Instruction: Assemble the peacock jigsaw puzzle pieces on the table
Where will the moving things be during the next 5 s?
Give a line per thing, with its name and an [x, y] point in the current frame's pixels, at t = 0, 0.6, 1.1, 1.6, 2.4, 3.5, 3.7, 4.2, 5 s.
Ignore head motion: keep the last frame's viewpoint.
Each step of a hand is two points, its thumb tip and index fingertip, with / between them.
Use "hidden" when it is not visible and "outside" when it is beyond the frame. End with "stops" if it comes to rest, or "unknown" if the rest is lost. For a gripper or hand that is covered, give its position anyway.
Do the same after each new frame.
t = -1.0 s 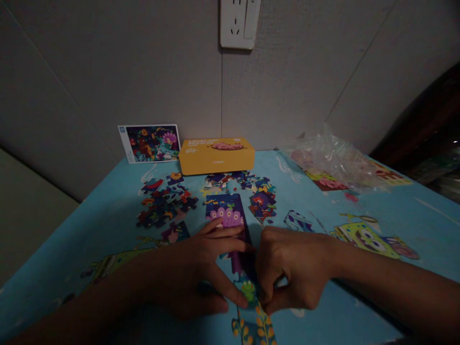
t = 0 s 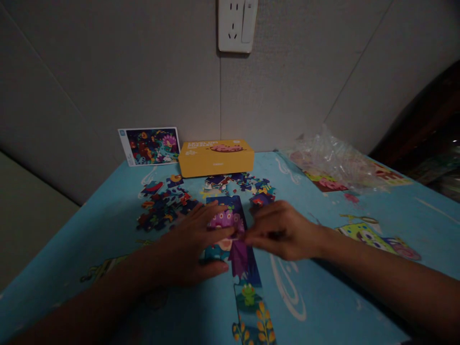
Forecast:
purple and orange puzzle piece: [263, 215] [263, 215] [263, 215] [259, 210] [272, 180] hidden hidden hidden hidden
left hand: [222, 267]/[236, 233] [220, 261]/[228, 215] [218, 254]/[223, 213] stops
right hand: [248, 241]/[249, 244] [257, 198]/[251, 187] [263, 188]/[258, 177] [259, 223]/[247, 203] [262, 185]/[264, 181] [272, 184]/[268, 177] [260, 192]/[259, 176] [267, 178]/[269, 175] [266, 191]/[259, 180]

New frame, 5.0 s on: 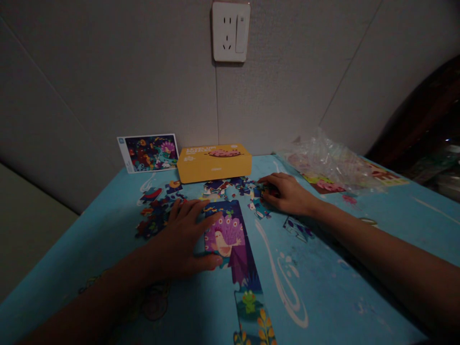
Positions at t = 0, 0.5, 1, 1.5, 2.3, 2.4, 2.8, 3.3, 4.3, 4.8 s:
dark blue puzzle piece: hidden hidden hidden hidden [238, 205] [237, 211] [257, 180] hidden hidden hidden
left hand: [216, 259]/[222, 217] [216, 259]/[222, 218] [217, 260]/[222, 217] [217, 260]/[221, 218] [217, 260]/[226, 203] [216, 264]/[229, 207] [216, 263]/[229, 207] [217, 263]/[229, 208] [216, 262]/[227, 206] [212, 253]/[222, 203]
right hand: [265, 195]/[258, 184] [255, 196]/[249, 186] [252, 195]/[250, 188] [253, 193]/[252, 178] [249, 221]/[243, 198] [248, 227]/[238, 203] [256, 190]/[259, 183] [248, 198]/[244, 183] [250, 199]/[247, 185] [252, 196]/[248, 181]

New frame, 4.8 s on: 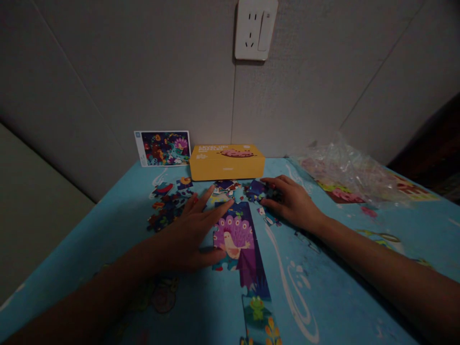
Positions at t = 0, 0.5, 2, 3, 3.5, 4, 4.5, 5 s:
teal puzzle piece with white flower: hidden [276, 178] [225, 305] stops
left hand: [219, 253]/[232, 204] [220, 250]/[232, 205] [225, 279]/[234, 262] [226, 281]/[226, 271] [228, 284]/[224, 274] [229, 278]/[219, 279] [228, 276]/[217, 277] [223, 270]/[217, 275]
right hand: [263, 199]/[259, 183] [280, 181]/[280, 190] [255, 268]/[243, 272] [264, 305]/[258, 317] [266, 305]/[253, 316] stops

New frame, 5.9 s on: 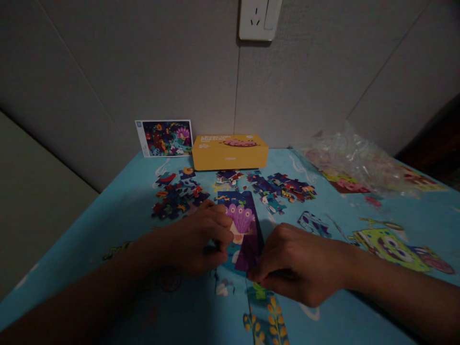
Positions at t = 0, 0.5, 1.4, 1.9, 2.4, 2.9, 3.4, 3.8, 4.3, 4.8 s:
left hand: [226, 255]/[218, 259] [223, 241]/[210, 245] [219, 242]/[226, 239] [222, 245]/[228, 238] [221, 246]/[241, 241] [220, 247]/[242, 244] [207, 200]/[215, 201] [189, 183]/[183, 179] [203, 198]/[193, 182] [209, 204]/[207, 181]
right hand: [268, 287]/[256, 294] [269, 287]/[257, 294] [267, 286]/[256, 294] [268, 285]/[258, 294] [269, 283]/[256, 293] [270, 278]/[257, 286] [257, 261]/[248, 270] stops

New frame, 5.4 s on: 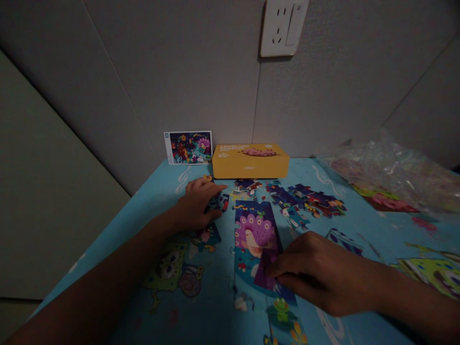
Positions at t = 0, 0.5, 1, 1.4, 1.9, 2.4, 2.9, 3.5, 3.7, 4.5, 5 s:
left hand: [221, 213]/[228, 189] [223, 204]/[227, 181] [223, 200]/[223, 178] [223, 208]/[224, 181] [222, 209]/[226, 183] [226, 207]/[224, 181] [220, 199]/[217, 179] [221, 208]/[223, 184] [219, 199]/[219, 182] [211, 187]/[213, 184] [203, 203]/[220, 193]

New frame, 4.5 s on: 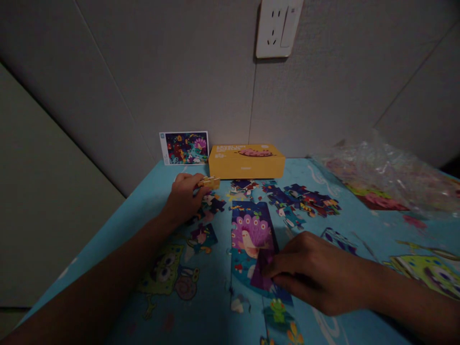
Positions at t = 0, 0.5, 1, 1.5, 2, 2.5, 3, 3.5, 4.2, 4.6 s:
left hand: [208, 188]/[209, 185] [199, 205]/[217, 193] [214, 210]/[225, 195] [214, 209]/[224, 194] [218, 209]/[223, 193] [227, 259]/[243, 219] unknown
right hand: [280, 283]/[266, 288] [280, 284]/[266, 289] [284, 256]/[280, 261] [285, 216]/[297, 214] [285, 215]/[299, 216] [285, 221]/[292, 227] [285, 221]/[292, 228] [286, 221]/[291, 230] [285, 223]/[283, 213] [287, 229]/[284, 215]

